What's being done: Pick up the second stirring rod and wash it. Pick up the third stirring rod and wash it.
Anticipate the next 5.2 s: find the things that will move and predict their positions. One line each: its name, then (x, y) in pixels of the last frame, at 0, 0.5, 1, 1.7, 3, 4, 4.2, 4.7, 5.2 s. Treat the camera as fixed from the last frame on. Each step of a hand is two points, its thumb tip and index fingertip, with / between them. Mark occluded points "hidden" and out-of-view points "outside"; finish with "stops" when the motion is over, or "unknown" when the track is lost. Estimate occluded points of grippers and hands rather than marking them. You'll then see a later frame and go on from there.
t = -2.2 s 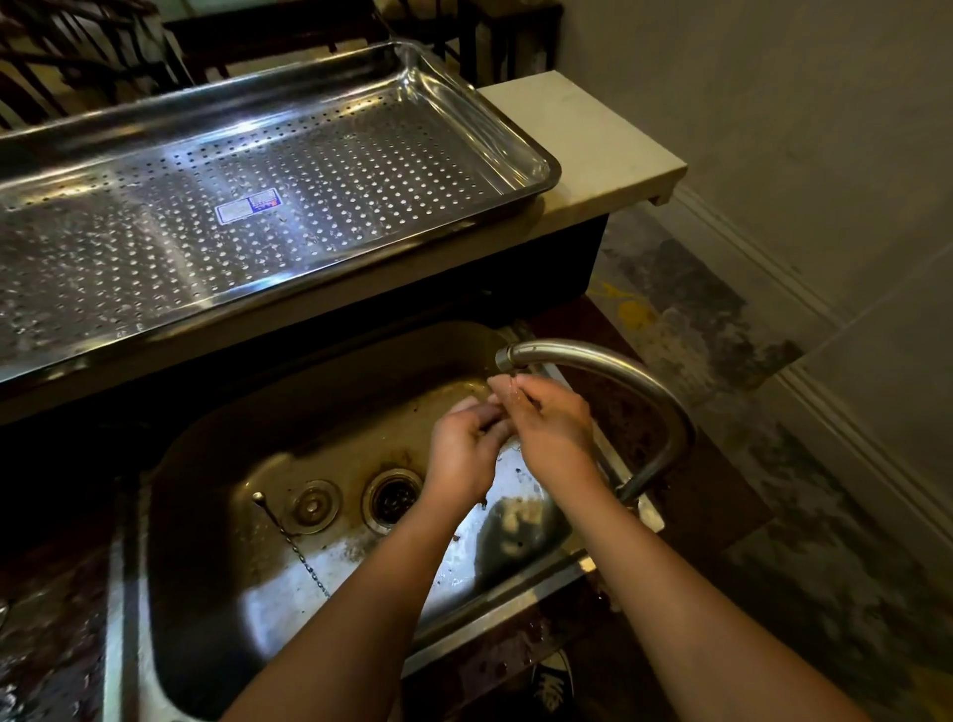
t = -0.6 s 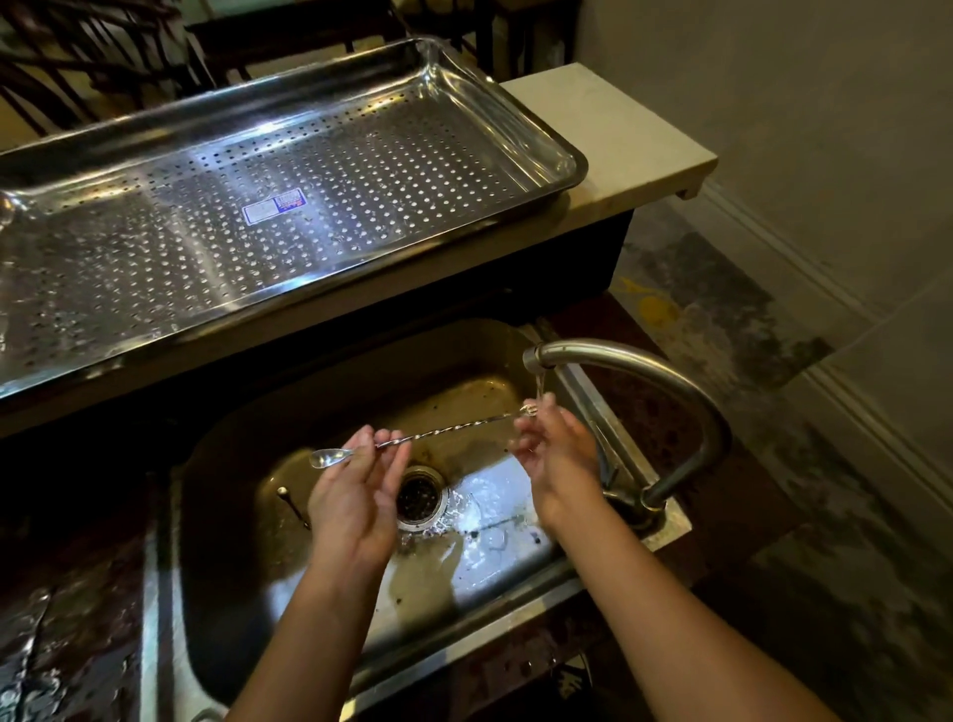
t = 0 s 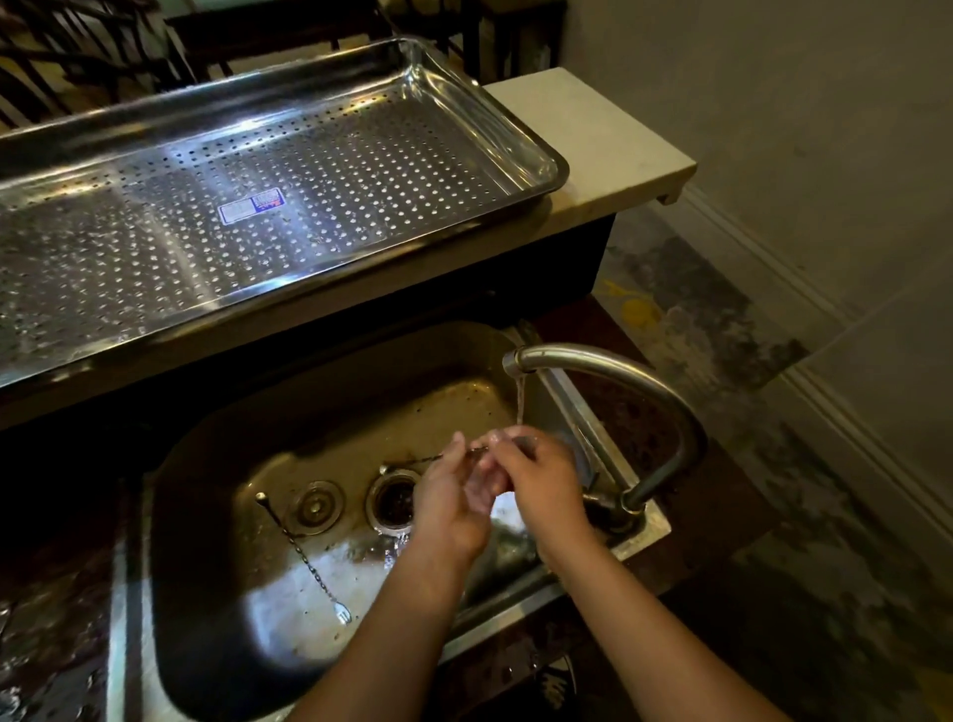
twisted metal stirring rod: (469, 448) (512, 420) (489, 418) (495, 425) (469, 444) (497, 437) (455, 501) (265, 568) (272, 566)
left hand: (469, 436)/(482, 435) (501, 393)/(521, 402) (452, 410)/(462, 413) (414, 453)/(413, 446) (469, 436)/(479, 437) (485, 430)/(502, 432) (455, 483)/(471, 484) (273, 576)/(275, 587) (278, 585)/(278, 587)
right hand: (491, 433)/(484, 446) (537, 427)/(522, 421) (520, 396)/(507, 415) (524, 404)/(519, 403) (510, 450)/(508, 436) (524, 418)/(505, 416) (478, 502)/(450, 493) (417, 581)/(417, 580) (411, 573)/(423, 575)

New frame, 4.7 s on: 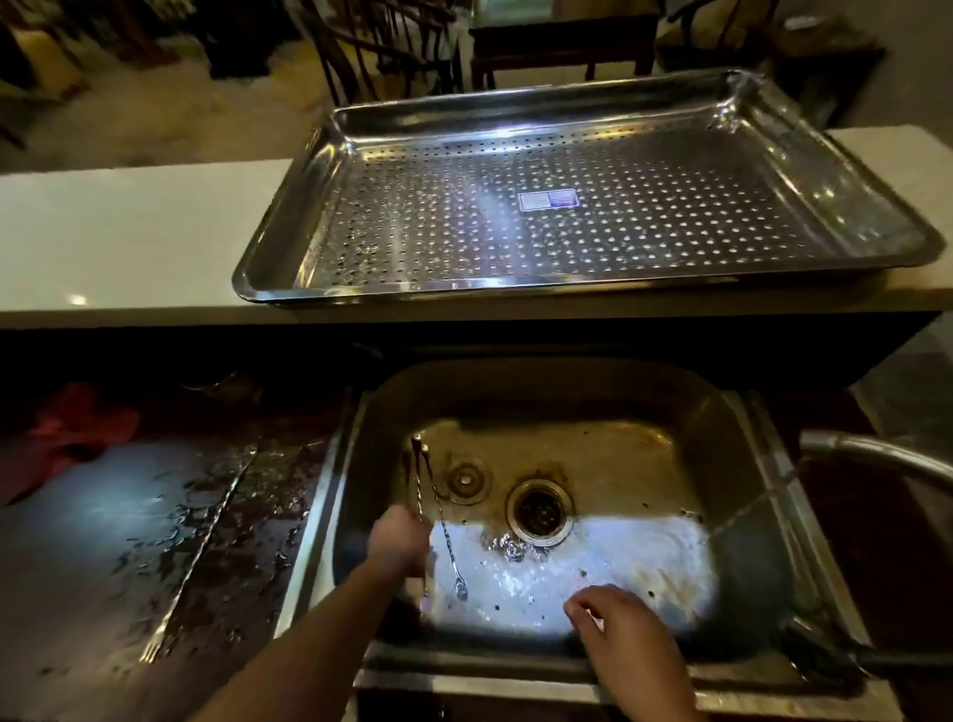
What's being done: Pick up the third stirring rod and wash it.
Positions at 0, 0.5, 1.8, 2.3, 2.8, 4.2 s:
twisted metal stirring rod: (201, 548) (201, 548) (196, 542) (196, 541) (220, 536) (575, 606)
left hand: (427, 525)/(425, 535) (421, 533)/(418, 534) (194, 554)/(197, 549) (198, 549)/(195, 545) (230, 541)/(226, 538) (556, 623)/(574, 618)

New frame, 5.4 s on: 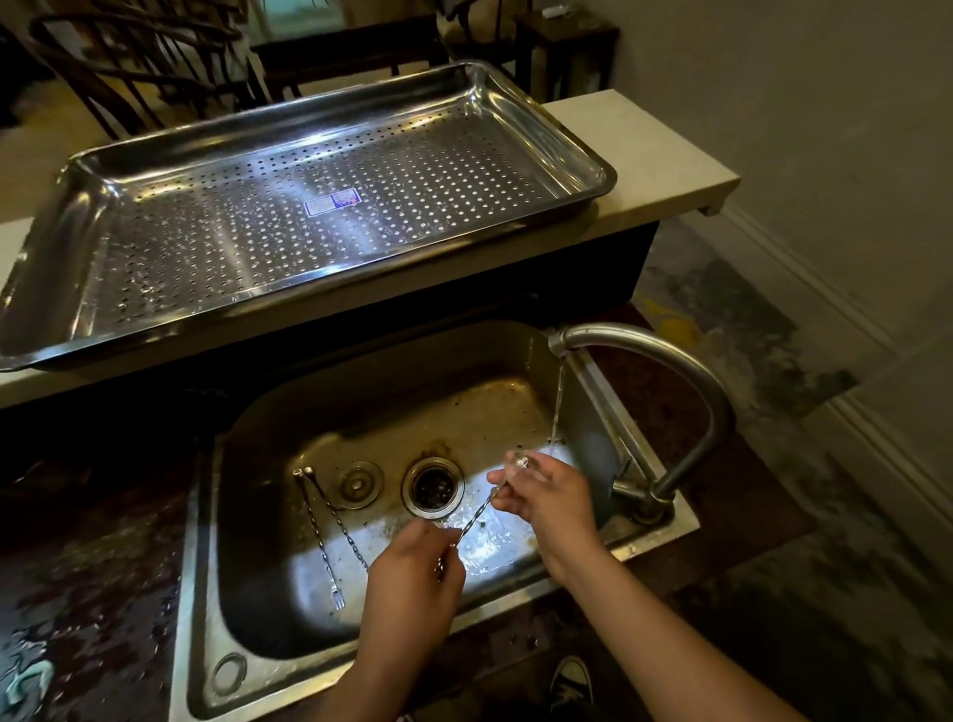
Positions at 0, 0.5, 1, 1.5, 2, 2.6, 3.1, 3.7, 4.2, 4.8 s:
twisted metal stirring rod: (463, 531) (477, 537) (501, 516) (508, 510) (510, 489) (514, 462) (517, 447) (512, 456) (519, 454) (538, 444)
left hand: (452, 557)/(467, 542) (466, 551)/(483, 536) (490, 530)/(512, 517) (496, 521)/(514, 513) (510, 482)/(531, 483) (511, 456)/(525, 468) (513, 439)/(529, 461) (505, 458)/(518, 476) (515, 455)/(537, 460) (542, 436)/(556, 408)
right hand: (504, 469)/(505, 460) (529, 456)/(520, 458) (545, 442)/(537, 425) (535, 436)/(535, 421) (554, 394)/(536, 393) (552, 386)/(540, 392) (531, 405)/(524, 403) (547, 397)/(540, 388) (533, 395)/(526, 389) (550, 357)/(530, 369)

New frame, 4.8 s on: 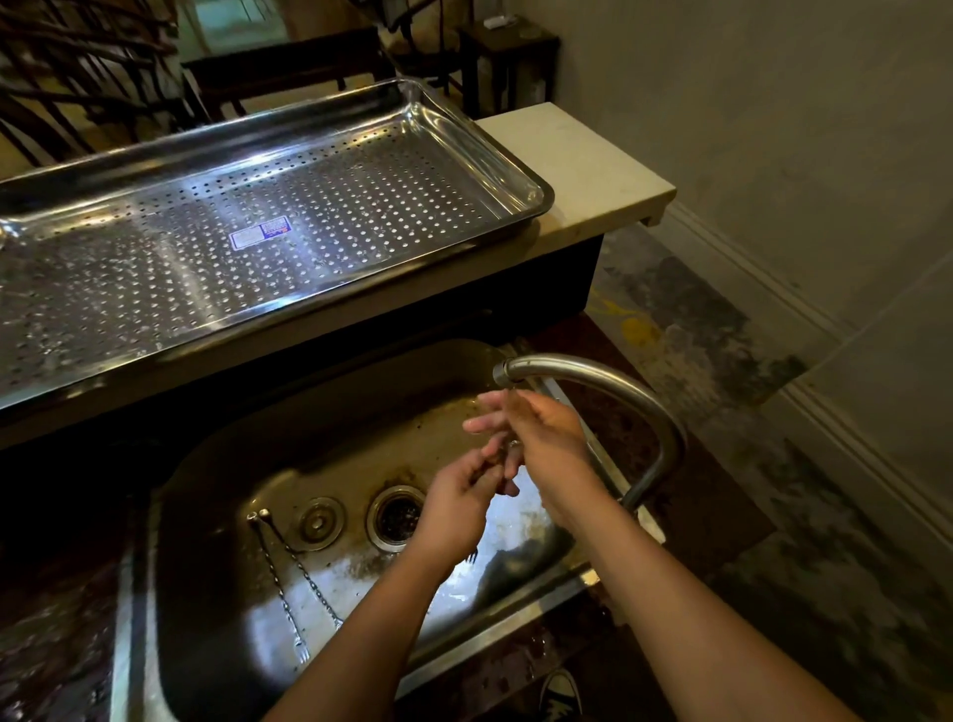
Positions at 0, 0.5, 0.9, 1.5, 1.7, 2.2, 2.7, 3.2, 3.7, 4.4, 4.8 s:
twisted metal stirring rod: (494, 476) (496, 481) (496, 427) (402, 431) (404, 441) (422, 455) (455, 461) (522, 445) (435, 451) (416, 499) (310, 545)
left hand: (500, 466)/(512, 435) (497, 458)/(508, 452) (490, 421)/(496, 408) (370, 425)/(380, 421) (362, 437)/(371, 431) (386, 472)/(393, 463) (441, 459)/(447, 458) (456, 402)/(476, 402) (370, 477)/(376, 476) (386, 482)/(384, 470) (315, 542)/(326, 540)
right hand: (499, 386)/(480, 399) (493, 429)/(478, 419) (500, 416)/(486, 408) (464, 400)/(488, 429) (486, 405)/(491, 429) (474, 431)/(470, 435) (470, 441)/(464, 455) (536, 443)/(521, 444) (464, 419)/(458, 432) (473, 522)/(467, 525) (362, 589)/(361, 597)

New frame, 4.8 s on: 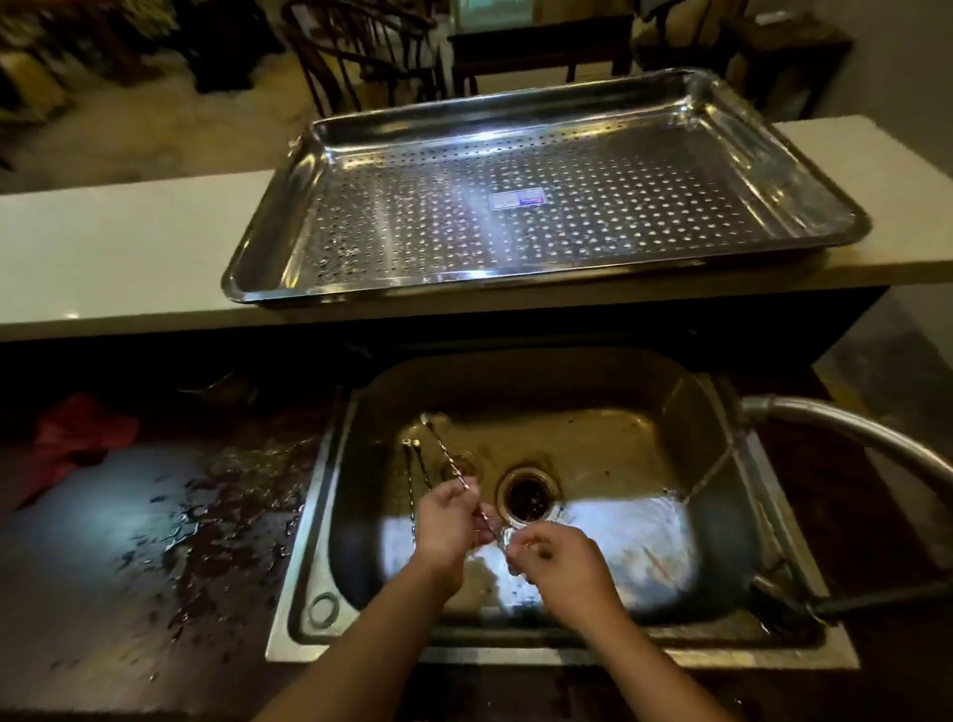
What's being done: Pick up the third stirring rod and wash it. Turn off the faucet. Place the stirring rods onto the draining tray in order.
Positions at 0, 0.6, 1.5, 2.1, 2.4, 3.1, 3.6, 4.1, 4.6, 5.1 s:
twisted metal stirring rod: (469, 490) (400, 503) (409, 509) stops
metal faucet handle: (771, 591) (771, 591) (771, 591) (771, 591) (771, 591) (795, 570) (791, 571) (795, 577) (768, 593) (768, 593)
left hand: (474, 489)/(482, 491) (389, 518)/(394, 520) (419, 538)/(418, 521) (448, 585)/(433, 541) (448, 585)/(435, 544) (446, 590)/(433, 546) (445, 588)/(433, 547) (444, 589)/(433, 549) (438, 587)/(426, 553) (358, 533)/(336, 479)
right hand: (507, 550)/(506, 558) (533, 582)/(546, 590) (543, 588)/(554, 600) (595, 585)/(592, 577) (729, 586)/(731, 560) (792, 567)/(782, 546) (794, 567)/(778, 548) (806, 578)/(770, 557) (589, 563)/(592, 548) (480, 568)/(482, 561)

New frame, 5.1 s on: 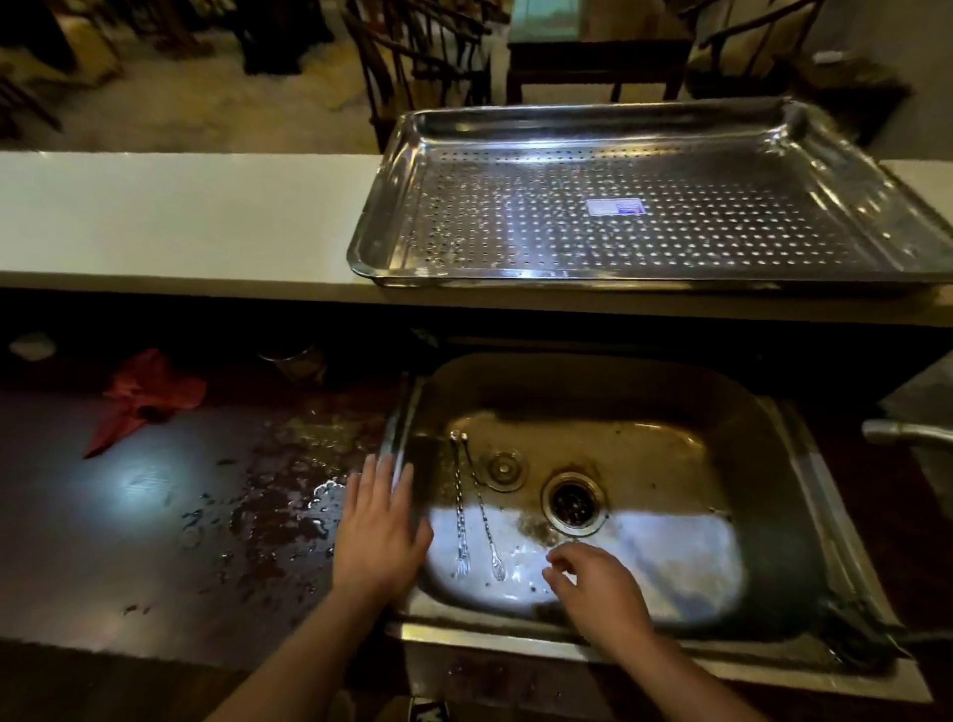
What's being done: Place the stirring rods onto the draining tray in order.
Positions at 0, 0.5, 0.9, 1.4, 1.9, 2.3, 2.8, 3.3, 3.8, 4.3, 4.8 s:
twisted metal stirring rod: (482, 505) (482, 505) (482, 491) (499, 475) (543, 423) (643, 201) (707, 205) (673, 221) stops
left hand: (430, 516)/(408, 462) (429, 495)/(405, 447) (427, 499)/(404, 452) (428, 490)/(406, 444) stops
right hand: (546, 565)/(545, 558) (495, 510)/(495, 517) (486, 499)/(487, 504) (502, 491)/(499, 481) (540, 441)/(540, 437) (635, 220)/(634, 200) (700, 197)/(700, 206) (666, 207)/(671, 211) (545, 215)/(554, 228) (466, 477)/(468, 485) (461, 492)/(463, 494)

